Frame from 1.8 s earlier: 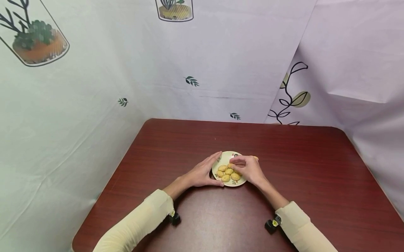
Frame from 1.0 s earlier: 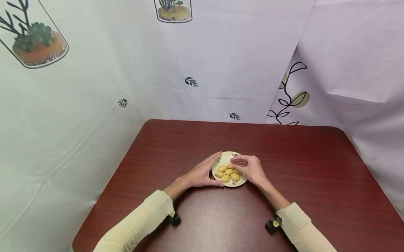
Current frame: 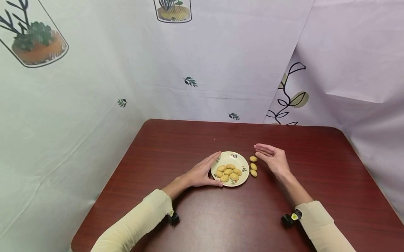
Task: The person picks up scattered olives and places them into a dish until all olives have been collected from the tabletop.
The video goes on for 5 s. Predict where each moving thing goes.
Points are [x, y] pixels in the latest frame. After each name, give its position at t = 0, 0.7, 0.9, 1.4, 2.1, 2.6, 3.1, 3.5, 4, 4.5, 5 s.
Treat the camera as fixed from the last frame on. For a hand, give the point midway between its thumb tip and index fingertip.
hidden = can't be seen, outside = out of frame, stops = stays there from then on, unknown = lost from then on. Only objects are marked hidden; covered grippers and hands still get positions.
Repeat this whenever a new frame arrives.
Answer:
yellow olive: [253, 159] [253, 159] [253, 159] [253, 159] [253, 159] [254, 159] [254, 159] [252, 158] [247, 158] [241, 160] [239, 161]
right hand: [255, 150] [255, 154] [254, 155] [252, 157] [252, 158] [252, 158] [253, 158] [251, 157] [245, 158] [240, 160] [237, 162]

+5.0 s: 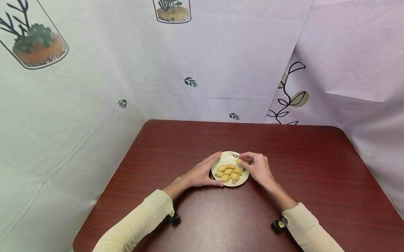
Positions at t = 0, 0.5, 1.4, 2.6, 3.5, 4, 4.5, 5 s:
right hand: [237, 162] [235, 163] [237, 162] [253, 159] [251, 166] [251, 166] [252, 165] [251, 160]

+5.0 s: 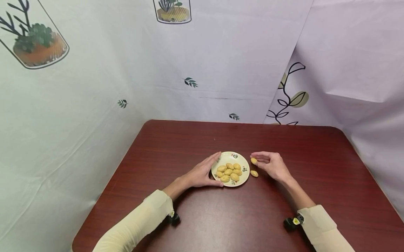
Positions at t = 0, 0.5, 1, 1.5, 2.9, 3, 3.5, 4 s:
yellow olive: [254, 161] [249, 156] [242, 155] [233, 157] [231, 161] stops
right hand: [251, 160] [246, 156] [239, 155] [230, 157] [229, 160] [229, 159] [231, 158] [239, 151]

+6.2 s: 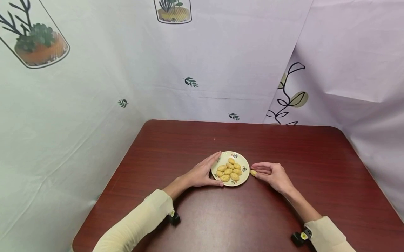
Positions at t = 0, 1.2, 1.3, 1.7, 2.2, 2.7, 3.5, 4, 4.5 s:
yellow olive: [254, 173] [259, 165] [258, 164] [250, 160] [241, 157] [231, 157] [224, 159] [223, 162] [222, 162]
right hand: [252, 173] [257, 165] [256, 163] [248, 159] [239, 156] [228, 156] [220, 159] stops

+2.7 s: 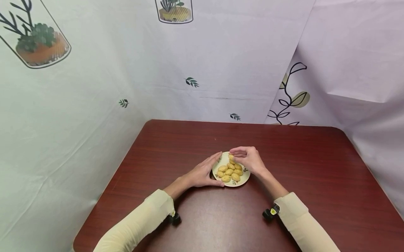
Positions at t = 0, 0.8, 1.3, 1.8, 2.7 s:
yellow olive: [232, 157] [225, 159] [224, 162] stops
right hand: [229, 157] [221, 159] [220, 161] [221, 161] [229, 152]

